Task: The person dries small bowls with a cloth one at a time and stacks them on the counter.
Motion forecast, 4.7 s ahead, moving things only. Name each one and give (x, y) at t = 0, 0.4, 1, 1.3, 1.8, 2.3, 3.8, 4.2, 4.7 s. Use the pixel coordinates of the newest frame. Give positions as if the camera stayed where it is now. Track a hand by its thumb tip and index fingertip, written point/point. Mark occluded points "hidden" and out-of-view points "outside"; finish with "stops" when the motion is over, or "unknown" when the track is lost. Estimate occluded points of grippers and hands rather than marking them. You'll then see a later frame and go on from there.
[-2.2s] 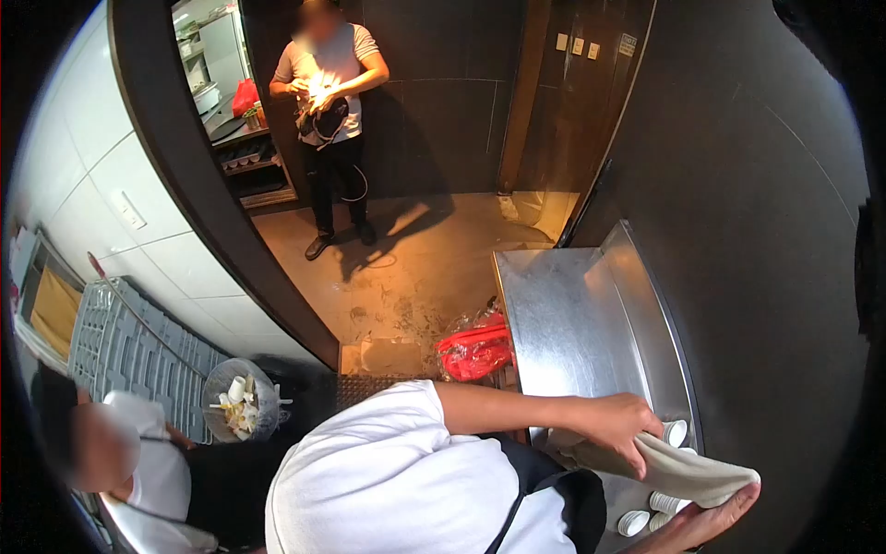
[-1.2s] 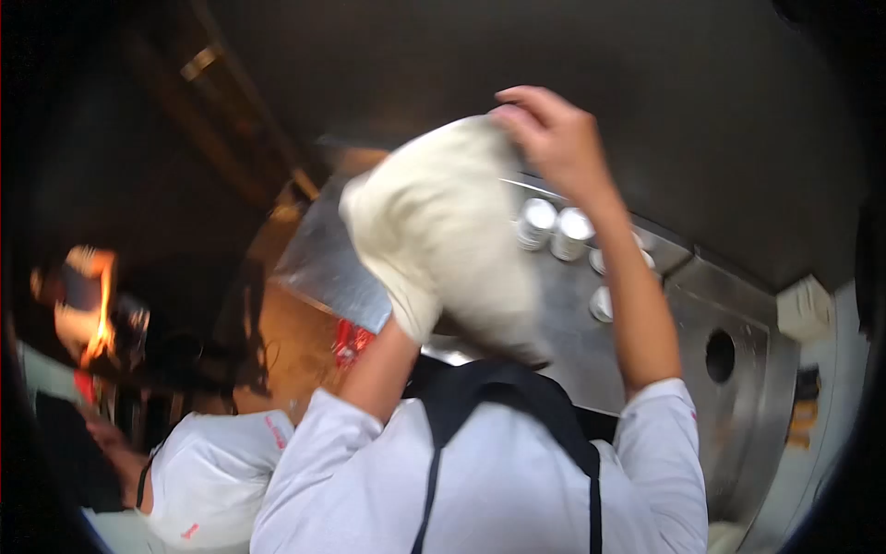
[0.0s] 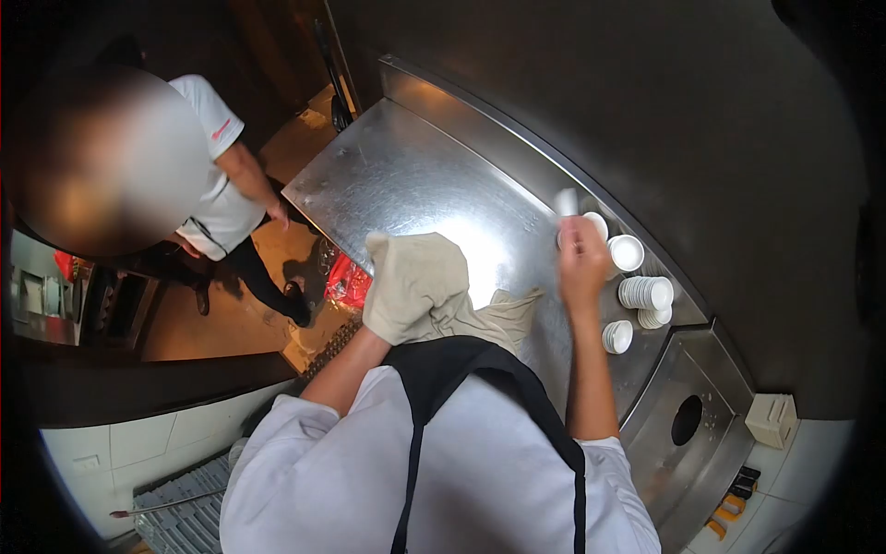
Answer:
beige cloth: (432, 288) (427, 296) (408, 274) (408, 238) (415, 262) (383, 216) (402, 227) (423, 240) (379, 213)
small white bowl: (566, 205) (412, 254) (431, 246) (439, 243) (453, 238) (491, 173) (491, 173) (491, 173) hidden
small white bowl: hidden (591, 230) (591, 230) (591, 230) (591, 230) (587, 223) hidden (436, 211) (501, 179)
left hand: (448, 267)/(450, 261) (404, 227)/(419, 222) (417, 228)/(430, 242) (402, 199)/(413, 210) (429, 230)/(429, 237) (415, 221)/(420, 194) (421, 196)/(438, 194) (433, 200)/(432, 195) (403, 202)/(397, 188)
right hand: (563, 225)/(567, 220) (493, 330)/(495, 310) (432, 272)/(433, 261) (442, 234)/(450, 219) (462, 236)/(465, 232) (573, 224)/(587, 218) (424, 235)/(430, 221) (444, 223)/(456, 213) (511, 190)/(511, 187)

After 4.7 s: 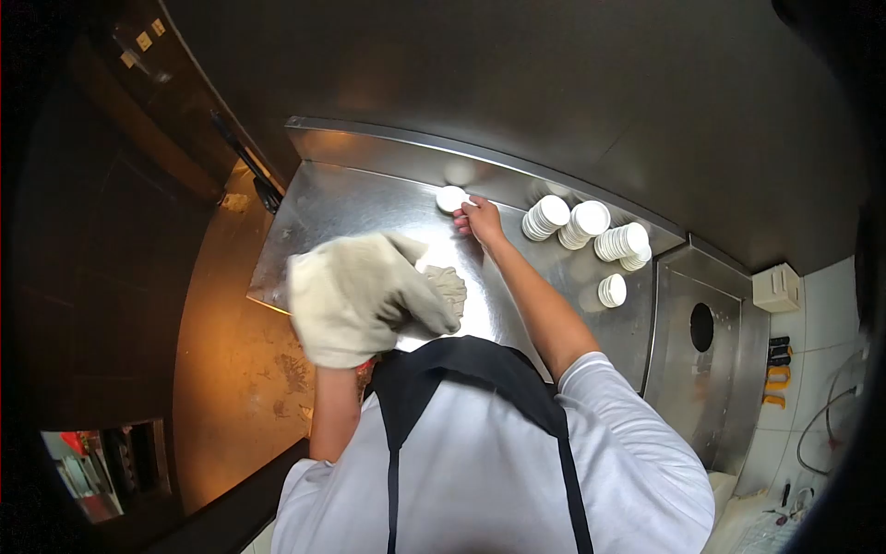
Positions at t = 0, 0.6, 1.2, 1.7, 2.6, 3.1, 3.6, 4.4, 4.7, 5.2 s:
beige cloth: (367, 294) (414, 291) (376, 311) (391, 298) (415, 299) (417, 299) (415, 304) (390, 282) (400, 290) (419, 298)
small white bowl: (554, 211) (547, 201) (357, 281) (393, 247) (451, 196) (451, 196) (451, 196) (451, 196) (451, 196) hidden
small white bowl: hidden hidden (549, 212) (549, 212) (549, 212) (552, 210) (400, 278) (395, 266) (393, 261) (455, 203)
left hand: (386, 273)/(372, 261) (445, 271)/(436, 270) (378, 270)/(361, 260) (385, 250)/(398, 250) (389, 254)/(412, 269) (397, 250)/(420, 268) (378, 250)/(403, 257) (389, 246)/(412, 249) (376, 236)/(391, 242) (397, 264)/(409, 274)
right hand: (463, 204)/(461, 201) (538, 211)/(540, 211) (433, 302)/(422, 292) (404, 288)/(406, 280) (465, 209)/(462, 206) (555, 216)/(559, 215) (450, 265)/(453, 247) (417, 282)/(416, 270) (427, 274)/(429, 258) (463, 211)/(460, 215)

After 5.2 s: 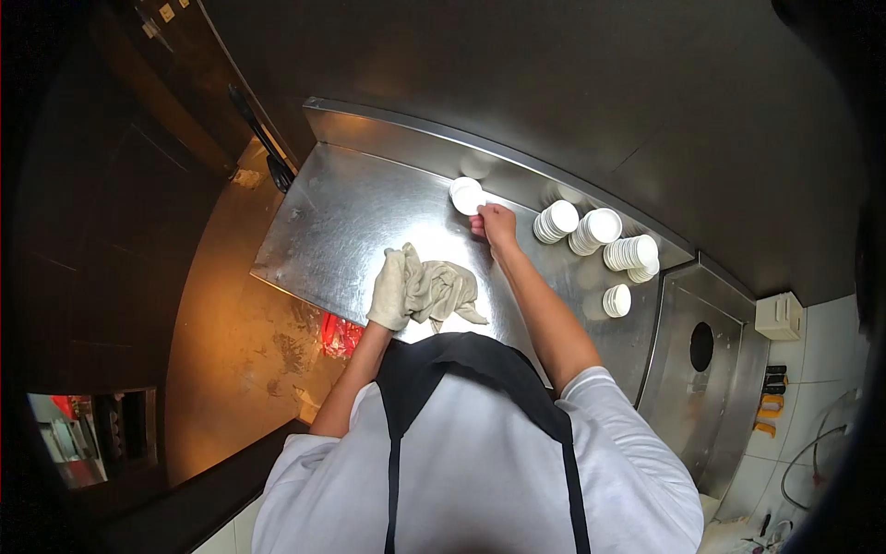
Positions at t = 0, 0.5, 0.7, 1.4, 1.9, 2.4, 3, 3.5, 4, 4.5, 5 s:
beige cloth: (424, 289) (384, 287) (413, 282) (393, 295) (394, 282) (398, 281) (415, 279) (410, 281) (440, 295) (425, 322) (409, 290)
small white bowl: (563, 216) (563, 214) (564, 214) (365, 271) hidden hidden (461, 204) (467, 187) stops
small white bowl: hidden hidden hidden (559, 217) (559, 217) (559, 217) (559, 217) (558, 214) (571, 214) (403, 320) (415, 293)
left hand: (405, 253)/(415, 264) (423, 259)/(417, 254) (453, 258)/(444, 245) (388, 254)/(373, 243) (390, 245)/(412, 240) (398, 242)/(407, 239) (405, 264)/(401, 248) (409, 256)/(420, 253) (460, 270)/(456, 250) (412, 299)/(393, 283) (415, 265)/(425, 253)
right hand: (475, 207)/(472, 210) (554, 221)/(561, 221) (558, 221)/(562, 223) (448, 310)/(436, 291) (410, 273)/(409, 265) (421, 265)/(423, 252) (470, 207)/(467, 210) (536, 217)/(547, 203) (573, 212)/(567, 214) (466, 287)/(468, 260) (430, 305)/(422, 281)

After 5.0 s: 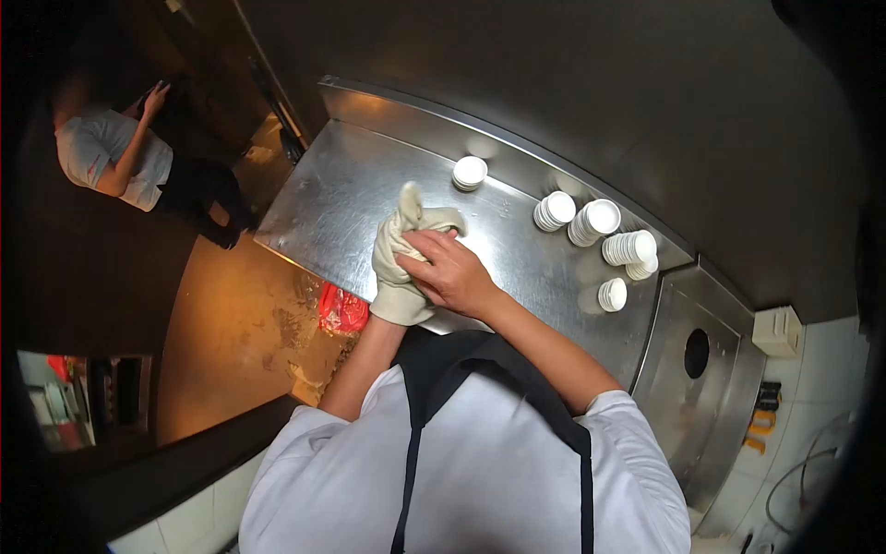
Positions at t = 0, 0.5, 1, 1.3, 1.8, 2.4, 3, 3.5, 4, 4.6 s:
beige cloth: (401, 256) (430, 249) (414, 240) (433, 248) (443, 250) (448, 255) (447, 252) (440, 235) (408, 232) (426, 226)
small white bowl: (406, 257) (421, 237) (435, 219) (465, 184) (471, 164) stops
small white bowl: (561, 206) (561, 206) (561, 206) (561, 206) (559, 205) (556, 204) (558, 199) (477, 216) (428, 223) hidden
left hand: (409, 233)/(421, 224) (439, 215)/(453, 219) (428, 210)/(428, 212) (423, 213)/(424, 215) (429, 214)/(443, 225) (429, 215)/(448, 228) (427, 213)/(448, 224) (447, 208)/(457, 216) (415, 194)/(437, 201) (434, 188)/(445, 194)
right hand: (419, 271)/(413, 245) (441, 256)/(449, 247) (457, 232)/(472, 218) (473, 188)/(475, 187) (544, 207)/(555, 203) (545, 205)/(555, 206) (544, 195)/(560, 192) (481, 213)/(498, 203) (445, 248)/(439, 226) (449, 227)/(450, 207)

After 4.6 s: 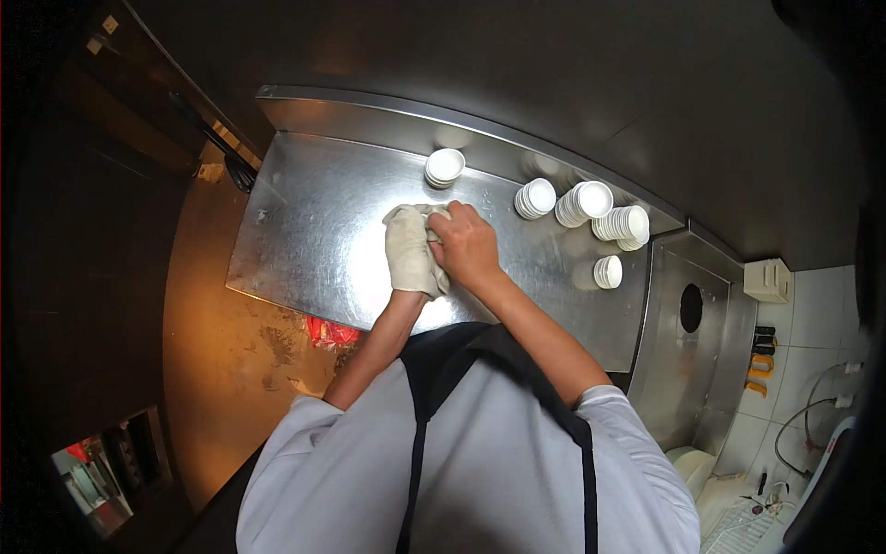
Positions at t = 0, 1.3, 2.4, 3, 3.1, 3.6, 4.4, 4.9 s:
beige cloth: (413, 249) (424, 253) (426, 259) (417, 255) (416, 257) (415, 263) (435, 260) (440, 260)
small white bowl: (539, 195) (537, 191) (395, 252) (409, 247) (411, 246) (420, 243) (445, 162) (445, 162)
left hand: (414, 206)/(427, 209) (437, 246)/(437, 227) (403, 233)/(405, 221) (434, 218)/(441, 222) (430, 216)/(440, 221) (408, 214)/(412, 215) (415, 233)/(423, 238) (419, 219)/(427, 238)
right hand: (437, 245)/(436, 223) (521, 188)/(529, 183) (474, 273)/(476, 252) (433, 261)/(434, 246) (433, 260)/(433, 247) (468, 244)/(475, 229) (510, 186)/(522, 173) (545, 188)/(547, 191)

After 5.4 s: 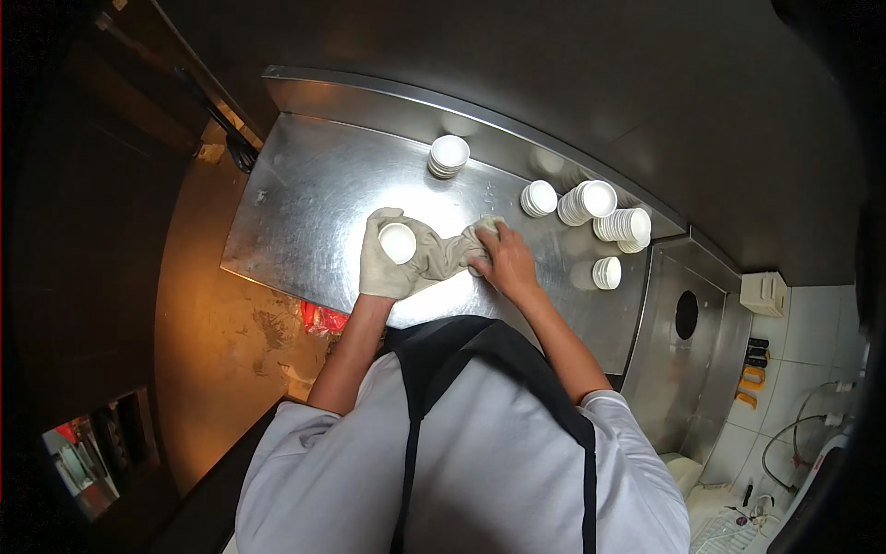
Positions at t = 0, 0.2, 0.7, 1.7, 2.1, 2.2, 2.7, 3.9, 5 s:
beige cloth: (426, 255) (416, 259) (415, 248) (423, 257) (418, 258) (425, 256) (396, 239) (425, 267) (380, 267)
small white bowl: (397, 244) (400, 240) (407, 236) (422, 228) (442, 226) (449, 196) (456, 148) stops
small white bowl: (541, 197) (541, 197) (541, 197) (541, 197) (541, 197) (541, 197) (541, 197) (543, 198) (377, 229)
left hand: (404, 229)/(402, 215) (403, 218)/(412, 215) (421, 213)/(437, 212) (418, 230)/(415, 221) (426, 218)/(420, 209) (425, 228)/(417, 213) (426, 229)/(418, 203) (447, 253)/(437, 239) (396, 220)/(389, 205)
right hand: (475, 255)/(481, 232) (458, 271)/(453, 249) (434, 256)/(436, 245) (437, 451)/(422, 427) (457, 212)/(459, 209) (466, 191)/(464, 194) (515, 184)/(524, 175) (527, 206)/(550, 189) (428, 266)/(424, 248)

